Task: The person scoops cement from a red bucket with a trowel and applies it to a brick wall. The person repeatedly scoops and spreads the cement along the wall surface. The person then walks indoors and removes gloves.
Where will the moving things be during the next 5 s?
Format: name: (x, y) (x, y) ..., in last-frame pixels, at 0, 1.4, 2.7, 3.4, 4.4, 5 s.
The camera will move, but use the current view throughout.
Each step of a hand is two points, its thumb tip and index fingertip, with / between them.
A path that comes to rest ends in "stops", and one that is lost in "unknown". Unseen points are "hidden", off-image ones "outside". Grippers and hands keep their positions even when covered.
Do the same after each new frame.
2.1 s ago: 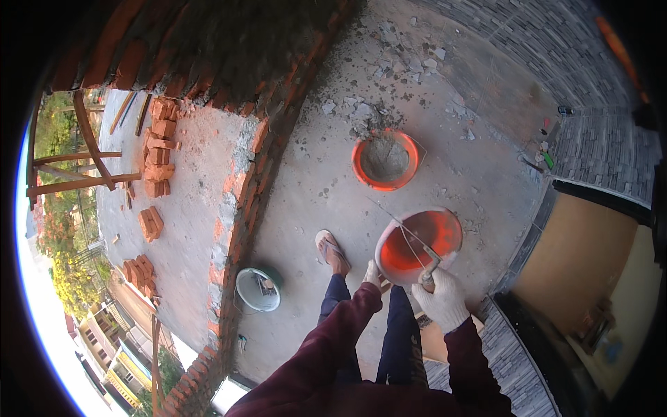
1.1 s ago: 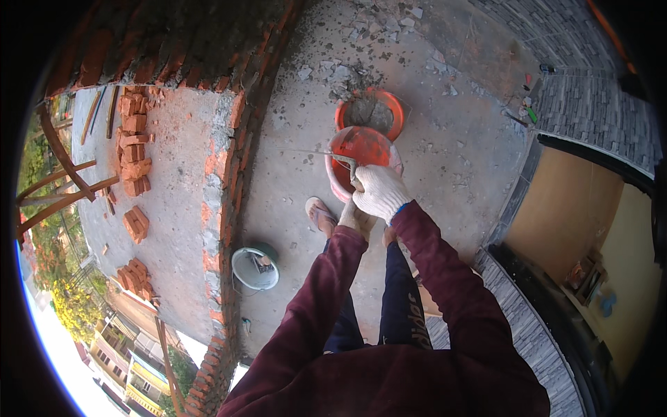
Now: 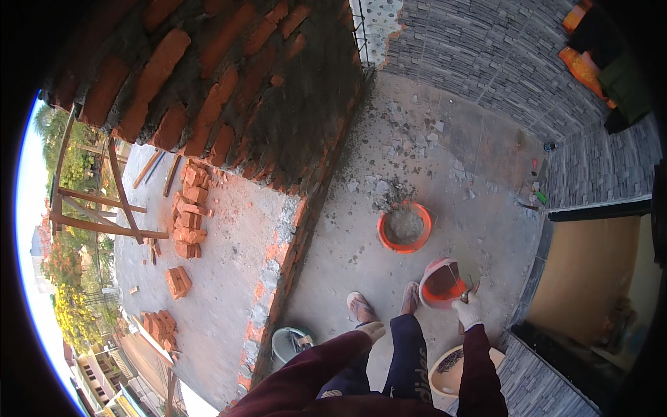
steel trowel with wooden handle: (472, 289) (318, 104) (407, 232) (409, 230) (414, 240) (407, 237)
left hand: (384, 330)/(381, 325) (343, 316)/(337, 312) (353, 330)/(348, 327) unknown
right hand: (456, 304)/(461, 305) (300, 130)/(305, 135) (422, 250)/(424, 242) (421, 255)/(424, 247) (406, 261)/(411, 261) (400, 254)/(407, 252)

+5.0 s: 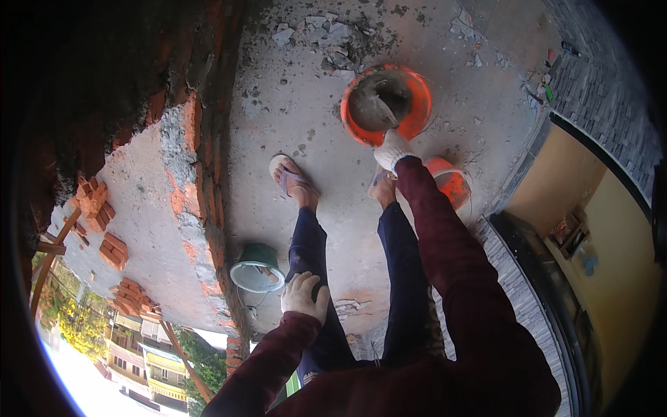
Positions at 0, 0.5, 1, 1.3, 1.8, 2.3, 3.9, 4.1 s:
steel trowel with wooden handle: (387, 113) (410, 94) (377, 125) (384, 107) (413, 82) (394, 119) (390, 113) (373, 125)
red-orange cement bucket: (386, 104) (386, 104) (380, 104) (386, 102) (396, 101) (392, 100) (381, 107) (361, 120)
left hand: (325, 285)/(315, 273) (342, 109)/(335, 103) (338, 111)/(343, 118) (340, 113)/(345, 120) (362, 106)/(366, 107) (359, 105)/(364, 104) (355, 138)/(355, 132) (333, 163)/(333, 153)
right hand: (379, 143)/(387, 135) (413, 133)/(415, 132) (382, 145)/(380, 149) (405, 118)/(395, 113) (438, 119)/(441, 111) (403, 144)/(403, 145) (408, 138)/(412, 130) (408, 159)/(409, 150)

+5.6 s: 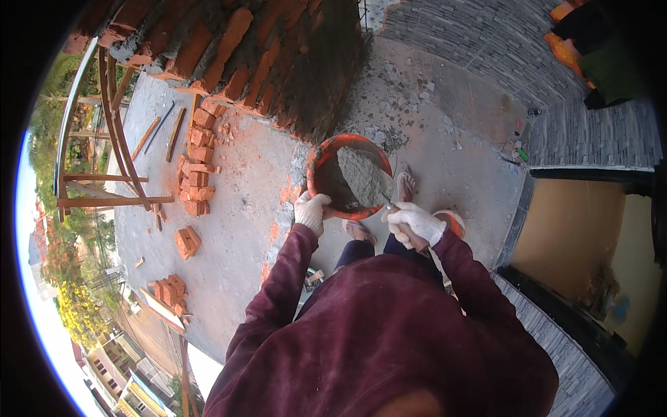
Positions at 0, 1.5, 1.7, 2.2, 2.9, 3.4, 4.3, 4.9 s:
steel trowel with wooden handle: (370, 186) (364, 130) (385, 119) (411, 59) (366, 46) (376, 119) (412, 121) (308, 164)
red-orange cement bucket: (350, 177) (353, 149) (363, 132) (361, 120) (342, 168) (361, 131) (319, 178) (284, 237)
left hand: (326, 200)/(324, 195) (335, 178)/(332, 174) (343, 158)/(340, 152) (341, 144)/(338, 138) (327, 194)/(321, 187) (340, 153)/(338, 147) (298, 198)/(296, 192) (269, 259)/(266, 255)
right hand: (391, 218)/(386, 220) (391, 148)/(391, 142) (410, 137)/(412, 137) (432, 89)/(424, 89) (390, 83)/(388, 77) (397, 145)/(396, 145) (396, 158)/(394, 147) (338, 209)/(337, 193)

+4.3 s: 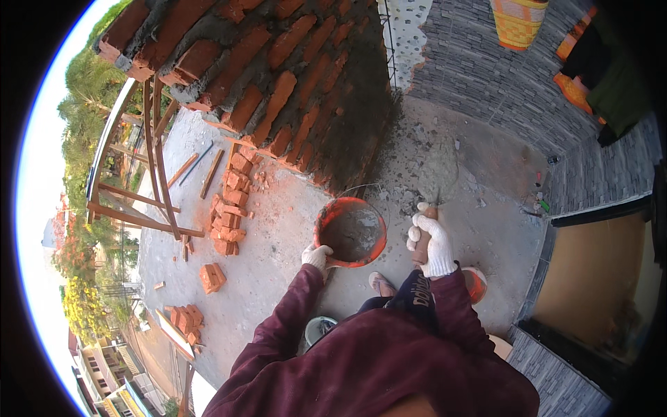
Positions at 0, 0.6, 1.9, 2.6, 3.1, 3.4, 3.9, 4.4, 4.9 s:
steel trowel with wooden handle: (437, 182) (342, 218) (444, 80) (395, 115) (412, 157) (432, 140) (452, 86) (403, 50) (416, 166)
red-orange cement bucket: (350, 232) (312, 283) (395, 159) (375, 218) (400, 163) (414, 145) (398, 160) (379, 207) (407, 166)
left hand: (329, 249)/(327, 243) (295, 302)/(293, 298) (381, 180)/(375, 176) (361, 240)/(356, 237) (381, 179)/(379, 175) (392, 156)/(391, 153) (382, 176)/(379, 172) (361, 222)/(357, 220) (391, 179)/(390, 173)
right hand: (421, 216)/(420, 207) (366, 262)/(366, 247) (462, 108)/(450, 107) (425, 151)/(424, 142) (432, 179)/(430, 178) (458, 162)/(460, 163) (447, 108)/(445, 106) (397, 78)/(402, 72) (434, 182)/(432, 180)

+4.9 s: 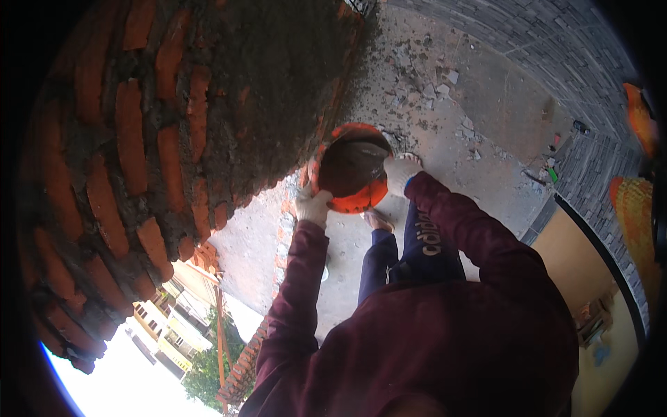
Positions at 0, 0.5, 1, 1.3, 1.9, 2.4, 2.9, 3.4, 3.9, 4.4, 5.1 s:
steel trowel with wooden handle: (372, 151) (392, 129) (386, 119) (410, 79) (352, 45) (340, 216) (347, 257) (345, 283) (350, 184) (298, 282) (324, 274)
red-orange cement bucket: (352, 168) (365, 136) (355, 122) (350, 122) (328, 201) (321, 218) (334, 247) (329, 239) (289, 273) (286, 284) (301, 279)
left hand: (328, 193)/(328, 182) (337, 161)/(336, 155) (333, 147)/(331, 139) (330, 150)/(327, 142) (310, 229)/(308, 223) (300, 238)/(299, 230) (309, 254)/(309, 247) (311, 254)/(309, 247) (277, 289)/(275, 282) (275, 299)/(273, 293) (285, 287)/(284, 279)
right hand: (391, 178)/(392, 169) (415, 174)/(418, 171) (417, 163)/(414, 160) (414, 131)/(410, 119) (350, 101)/(356, 90) (366, 242)/(368, 228) (360, 282)/(363, 279) (372, 313)/(364, 305) (287, 209)/(307, 193) (324, 299)/(322, 290) (332, 292)/(337, 288)

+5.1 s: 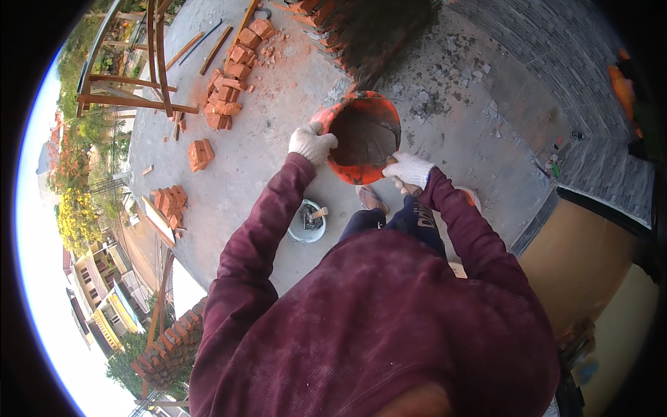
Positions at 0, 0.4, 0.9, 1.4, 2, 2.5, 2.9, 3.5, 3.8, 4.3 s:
steel trowel with wooden handle: (384, 144) (388, 148) (439, 86) outside (330, 168) (384, 138) (494, 31) (363, 23) (357, 136) (390, 117)
red-orange cement bucket: (357, 137) (365, 138) (343, 131) (289, 185) (306, 178) (356, 132) (359, 112) (334, 188) (345, 170) (359, 131)
left hand: (330, 143)/(329, 138) (337, 143)/(335, 139) (312, 147)/(311, 142) (269, 202)/(268, 197) (282, 195)/(282, 188) (327, 142)/(325, 137) (330, 136)/(328, 130) (309, 216)/(306, 212) (322, 192)/(318, 187) (336, 145)/(332, 141)
right hand: (385, 172)/(390, 171) (406, 190)/(404, 188) (440, 144)/(425, 129) (292, 26)/(313, 4) (350, 188)/(355, 182) (415, 168)/(405, 170) (491, 72)/(477, 58) (392, 87)/(388, 65) (392, 156)/(388, 145) (409, 138)/(414, 142)

